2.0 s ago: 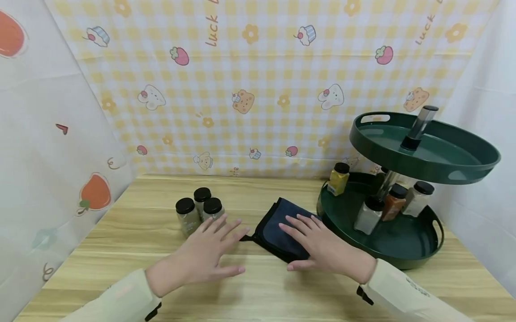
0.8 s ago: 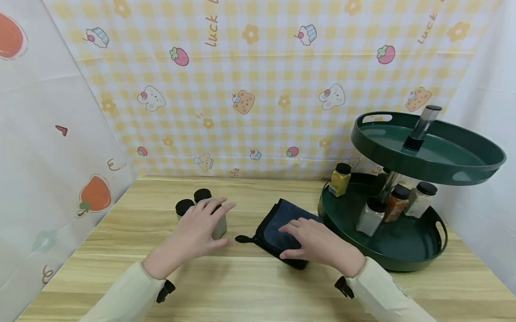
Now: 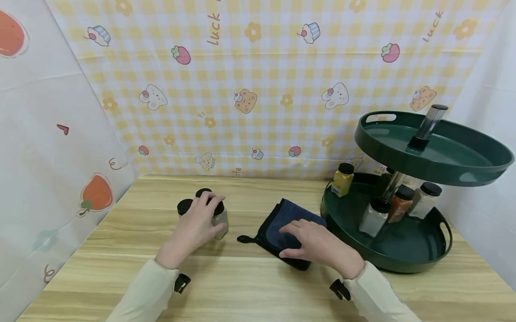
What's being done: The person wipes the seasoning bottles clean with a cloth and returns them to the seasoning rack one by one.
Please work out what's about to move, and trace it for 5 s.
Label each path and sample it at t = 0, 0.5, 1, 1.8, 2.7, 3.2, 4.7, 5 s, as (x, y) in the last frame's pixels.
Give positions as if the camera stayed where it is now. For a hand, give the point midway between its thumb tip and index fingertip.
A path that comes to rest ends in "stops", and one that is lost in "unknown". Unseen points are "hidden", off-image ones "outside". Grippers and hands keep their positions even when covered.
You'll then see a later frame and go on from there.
glass seasoning bottle with black lid: (219, 221) (221, 221) (225, 223) (231, 228) (229, 228) (237, 235) (263, 227) (266, 230)
dark blue cleaning cloth: (284, 229) (284, 229) (284, 229) (289, 228) (289, 226) (297, 223) (288, 231) (288, 232)
left hand: (221, 213) (219, 210) (224, 214) (229, 216) (229, 229) (238, 230) (261, 223) (264, 227)
right hand: (278, 245) (279, 244) (280, 248) (280, 249) (293, 235) (304, 210) (282, 218) (283, 216)

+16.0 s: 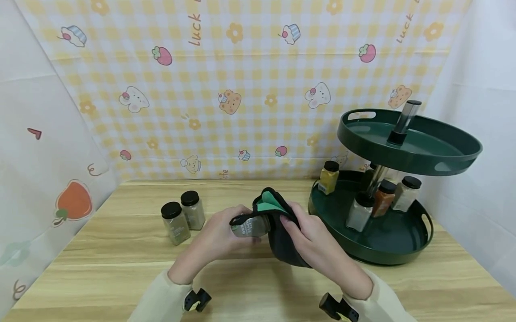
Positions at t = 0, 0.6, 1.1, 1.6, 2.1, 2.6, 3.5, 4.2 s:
glass seasoning bottle with black lid: (252, 225) (253, 226) (252, 225) (255, 224) (254, 216) (243, 211) (251, 210) (253, 213)
dark blue cleaning cloth: (281, 229) (280, 231) (282, 228) (283, 228) (289, 223) (284, 221) (277, 226) (280, 209)
left hand: (254, 231) (255, 228) (256, 231) (258, 227) (256, 216) (245, 203) (250, 205) (252, 205)
right hand: (276, 210) (276, 210) (278, 210) (279, 208) (291, 197) (289, 198) (276, 215) (285, 203)

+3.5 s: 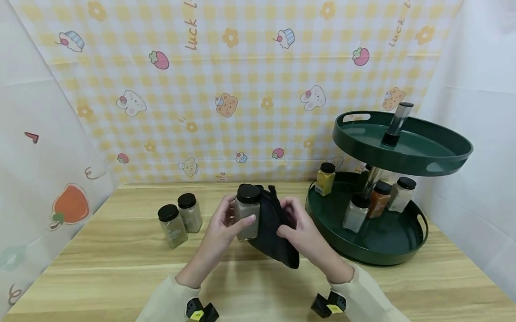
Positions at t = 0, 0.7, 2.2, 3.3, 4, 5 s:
glass seasoning bottle with black lid: (248, 212) (249, 214) (239, 205) (242, 207) (244, 211) (248, 212)
dark blue cleaning cloth: (273, 227) (276, 210) (260, 238) (265, 242) (272, 220) (274, 220)
left hand: (247, 207) (248, 207) (238, 199) (241, 200) (243, 202) (247, 207)
right hand: (272, 216) (281, 205) (255, 228) (259, 218) (271, 208) (271, 212)

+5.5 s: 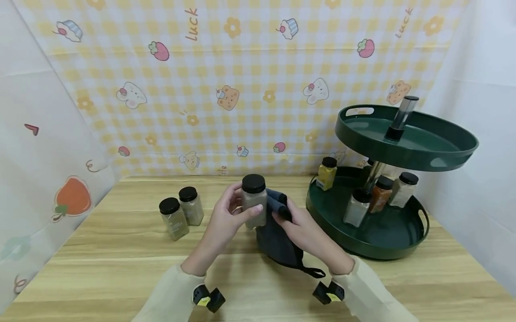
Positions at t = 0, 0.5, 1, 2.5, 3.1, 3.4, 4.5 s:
dark blue cleaning cloth: (278, 231) (284, 204) (280, 233) (279, 209) (277, 230) (277, 223) (277, 211)
right hand: (270, 206) (279, 188) (271, 204) (275, 194) (268, 207) (273, 199) (277, 194)

